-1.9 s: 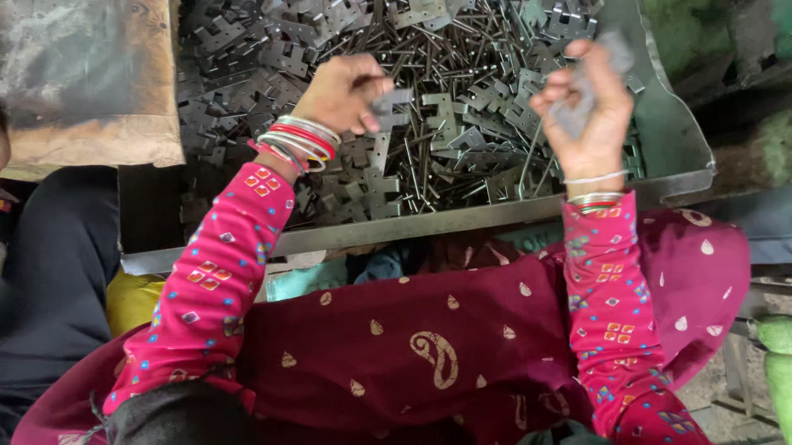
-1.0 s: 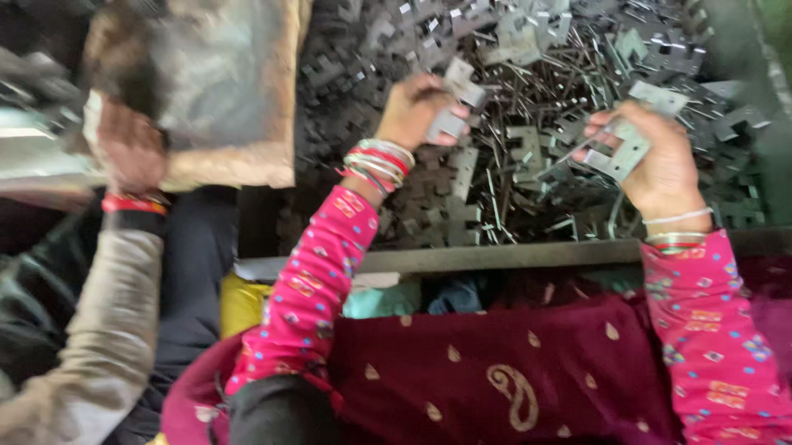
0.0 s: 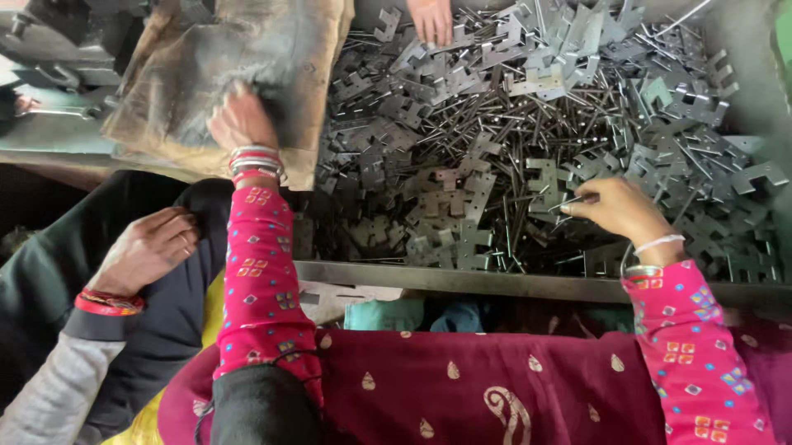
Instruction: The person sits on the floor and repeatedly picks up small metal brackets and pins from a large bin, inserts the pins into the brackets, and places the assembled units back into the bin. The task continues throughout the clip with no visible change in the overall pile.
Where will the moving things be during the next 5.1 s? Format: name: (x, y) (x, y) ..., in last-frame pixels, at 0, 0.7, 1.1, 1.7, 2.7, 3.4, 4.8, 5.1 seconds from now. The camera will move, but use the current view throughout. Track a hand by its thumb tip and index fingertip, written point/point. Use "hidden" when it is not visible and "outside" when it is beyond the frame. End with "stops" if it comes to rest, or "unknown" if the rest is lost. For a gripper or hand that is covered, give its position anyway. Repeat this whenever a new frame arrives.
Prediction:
notched steel hinge leaf: (403, 120) (245, 85) hidden hidden hidden hidden hidden hidden
notched steel hinge leaf: (577, 201) (683, 152) (520, 208) (627, 180) hidden (230, 110) hidden hidden
notched steel hinge leaf: hidden hidden (475, 167) (486, 144) hidden (246, 107) hidden hidden
notched steel hinge leaf: hidden hidden hidden hidden hidden (588, 166) (587, 195) (553, 192)
notched steel hinge leaf: hidden hidden hidden hidden hidden hidden (538, 156) (542, 172)
left hand: (245, 92)/(239, 85) (472, 203)/(448, 195) (457, 184)/(457, 183) (463, 109)/(465, 111) (428, 106)/(429, 84) (402, 99)/(395, 101) (543, 162)/(538, 147) (526, 191)/(535, 171)
right hand: (569, 207)/(580, 192) (734, 131)/(706, 123) (518, 221)/(522, 223) (602, 166)/(600, 171) (563, 210)/(574, 204) (653, 157)/(656, 149) (594, 165)/(567, 169) (575, 169)/(550, 177)

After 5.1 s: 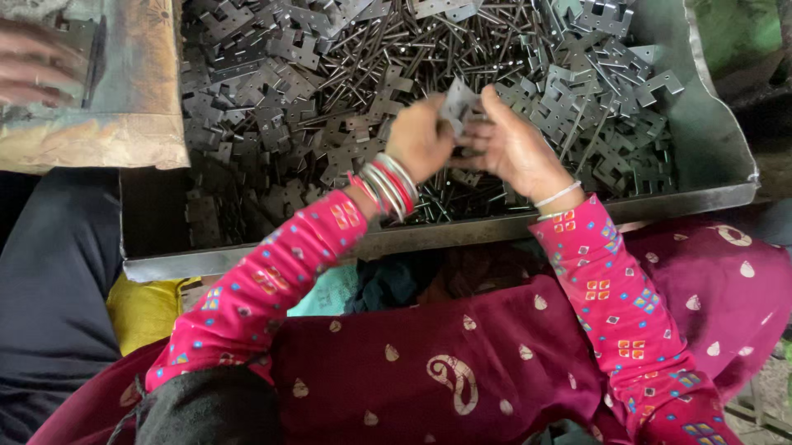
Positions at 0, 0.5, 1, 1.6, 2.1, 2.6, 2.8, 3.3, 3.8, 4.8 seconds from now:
notched steel hinge leaf: (470, 126) (258, 92) (33, 56) hidden hidden hidden hidden hidden hidden hidden
notched steel hinge leaf: (457, 105) (278, 82) (65, 54) hidden hidden hidden hidden hidden hidden hidden
notched steel hinge leaf: hidden (466, 144) (473, 96) (520, 112) (503, 109) (543, 136) (484, 125) (259, 99) (52, 75) (52, 75)
notched steel hinge leaf: hidden hidden hidden hidden hidden (432, 110) (464, 106) (285, 90) (76, 71) (76, 71)
notched steel hinge leaf: hidden hidden hidden hidden hidden hidden hidden (478, 140) (493, 93) (443, 157)
right hand: (491, 97)/(468, 110) (477, 158)/(480, 127) (492, 100)/(496, 96) (498, 106)/(495, 113) (478, 117)/(485, 113) (518, 102)/(502, 111) (490, 99)/(462, 109) (478, 158)/(478, 129) (494, 111)/(494, 107) (451, 171)/(451, 160)

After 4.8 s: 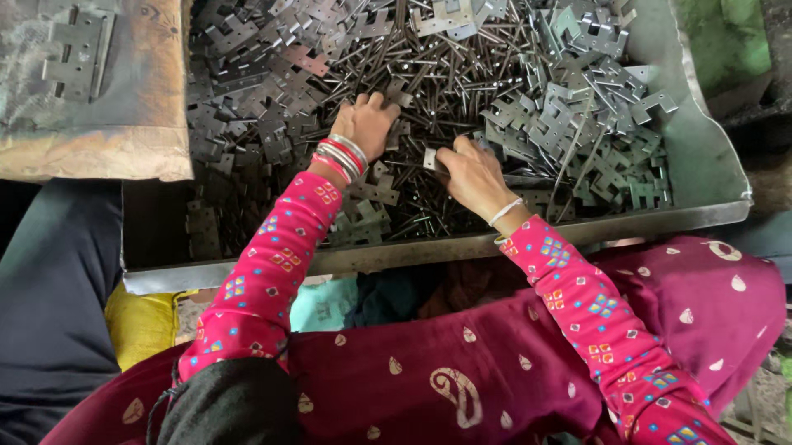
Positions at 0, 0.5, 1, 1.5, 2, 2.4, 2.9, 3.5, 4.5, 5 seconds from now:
notched steel hinge leaf: (434, 159) (544, 124) (470, 129) (269, 104) (45, 76) (45, 76) hidden hidden hidden hidden
notched steel hinge leaf: (396, 99) (426, 92) (455, 108) (274, 92) (65, 75) (65, 75) hidden hidden hidden hidden
steel hinge pin: hidden (529, 126) (440, 165) (275, 119) (86, 67) (86, 67) hidden hidden hidden hidden
notched steel hinge leaf: hidden hidden hidden (491, 167) (467, 154) (531, 137) (425, 150) (531, 125) (243, 101) (63, 85)
notched steel hinge leaf: hidden hidden hidden hidden hidden hidden (401, 107) (438, 84) (209, 84) (85, 84)
left hand: (383, 132)/(396, 115) (425, 85)/(423, 73) (442, 126)/(439, 111) (81, 35)/(74, 34) (305, 45)/(299, 56) (392, 142)/(391, 134) (410, 96)/(400, 91) (425, 81)/(428, 71) (63, 42)/(55, 42) (400, 164)/(393, 154)
right hand: (443, 174)/(443, 163) (542, 87)/(535, 95) (466, 151)/(468, 141) (505, 177)/(505, 167) (498, 136)/(499, 136) (529, 106)/(518, 112) (427, 159)/(437, 154) (527, 93)/(511, 104) (466, 185)/(467, 174) (483, 165)/(507, 139)

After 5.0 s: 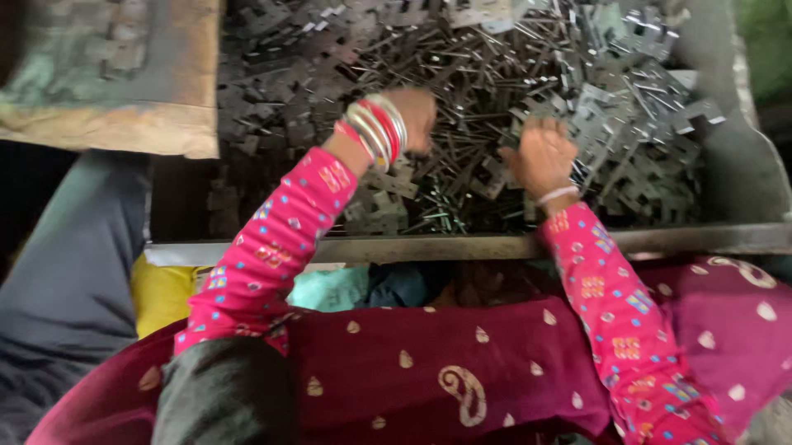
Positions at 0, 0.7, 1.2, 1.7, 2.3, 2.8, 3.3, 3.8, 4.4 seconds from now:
notched steel hinge leaf: hidden hidden (634, 70) (483, 138) (606, 86) (510, 108) hidden hidden (75, 31)
notched steel hinge leaf: hidden hidden (451, 117) (426, 76) (433, 82) (485, 90) hidden hidden (94, 32)
steel hinge pin: hidden hidden hidden hidden (533, 118) hidden hidden hidden (113, 24)
left hand: (422, 143)/(415, 133) (407, 168)/(410, 155) (461, 75)/(456, 77) (423, 68)/(420, 59) (431, 63)/(432, 68) (465, 121)/(473, 101) (96, 13)/(91, 8) outside (368, 131)/(343, 119)
right hand: (503, 154)/(530, 130) (513, 149)/(521, 127) (629, 72)/(615, 63) (466, 146)/(477, 139) (569, 84)/(558, 93) (551, 85)/(509, 98) (511, 153)/(522, 144) (507, 151)/(508, 131) (601, 74)/(612, 51)

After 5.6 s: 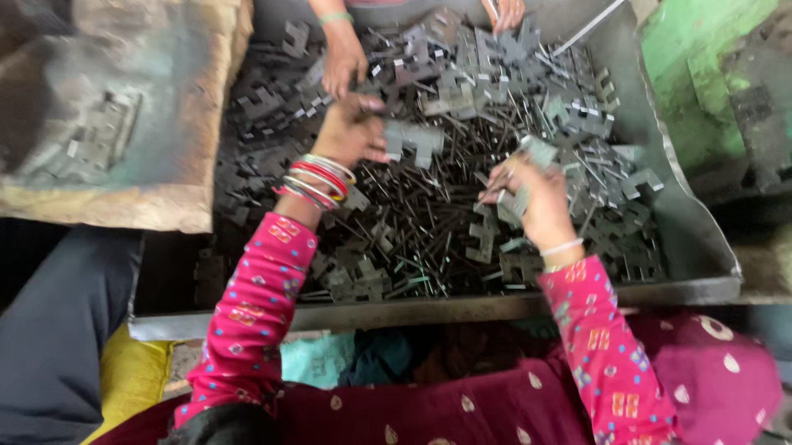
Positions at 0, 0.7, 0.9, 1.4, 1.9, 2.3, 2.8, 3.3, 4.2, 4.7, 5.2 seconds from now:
notched steel hinge leaf: (525, 176) (477, 178) (428, 140) (283, 121) (125, 100) (125, 100) (125, 100) (125, 100) hidden hidden hidden
notched steel hinge leaf: (411, 141) (446, 172) (432, 129) (292, 115) (142, 101) (142, 101) (142, 101) (142, 101) hidden hidden hidden
notched steel hinge leaf: hidden hidden hidden (489, 230) (484, 201) (534, 167) (423, 225) (510, 183) hidden hidden (139, 119)
notched steel hinge leaf: hidden hidden hidden hidden hidden hidden (384, 145) (446, 150) (423, 121) (292, 120) (158, 119)
notched steel hinge leaf: hidden hidden hidden hidden hidden hidden hidden hidden (492, 171) (483, 169) (511, 138)
left hand: (380, 124)/(382, 106) (435, 181)/(442, 168) (415, 154)/(415, 139) (140, 90)/(127, 83) (342, 132)/(327, 127) (351, 178)/(351, 178) (389, 139)/(379, 135) (453, 141)/(450, 144) (402, 139)/(402, 129) (85, 124)/(96, 130) (346, 114)/(336, 109)
right hand: (514, 164)/(505, 168) (476, 190)/(478, 171) (476, 211)/(476, 192) (478, 215)/(478, 198) (486, 186)/(486, 178) (531, 146)/(516, 151) (435, 228)/(433, 220) (504, 159)/(493, 164) (506, 168)/(510, 178) (499, 159)/(491, 162) (534, 156)/(531, 140)

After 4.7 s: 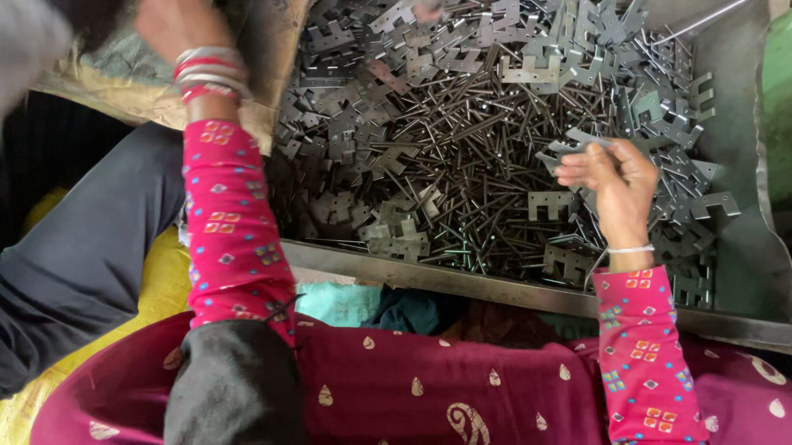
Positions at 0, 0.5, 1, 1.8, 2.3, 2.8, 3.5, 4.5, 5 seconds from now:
notched steel hinge leaf: (379, 51) (244, 16) (244, 16) hidden hidden hidden hidden hidden hidden
notched steel hinge leaf: (572, 153) (616, 127) (532, 182) (573, 185) hidden hidden hidden hidden hidden
notched steel hinge leaf: hidden hidden hidden hidden (544, 197) (552, 196) (512, 195) (546, 173) hidden
left hand: (172, 3)/(181, 13) (435, 58)/(426, 51) (399, 142)/(397, 143) (570, 158)/(555, 138) unknown
right hand: (594, 147)/(582, 148) (637, 152)/(639, 134) (525, 199)/(536, 191) (595, 150)/(566, 152) (543, 204)/(545, 178) (544, 203)/(554, 189) (499, 212)/(513, 205) (570, 154)/(528, 157) (545, 183)/(553, 157)

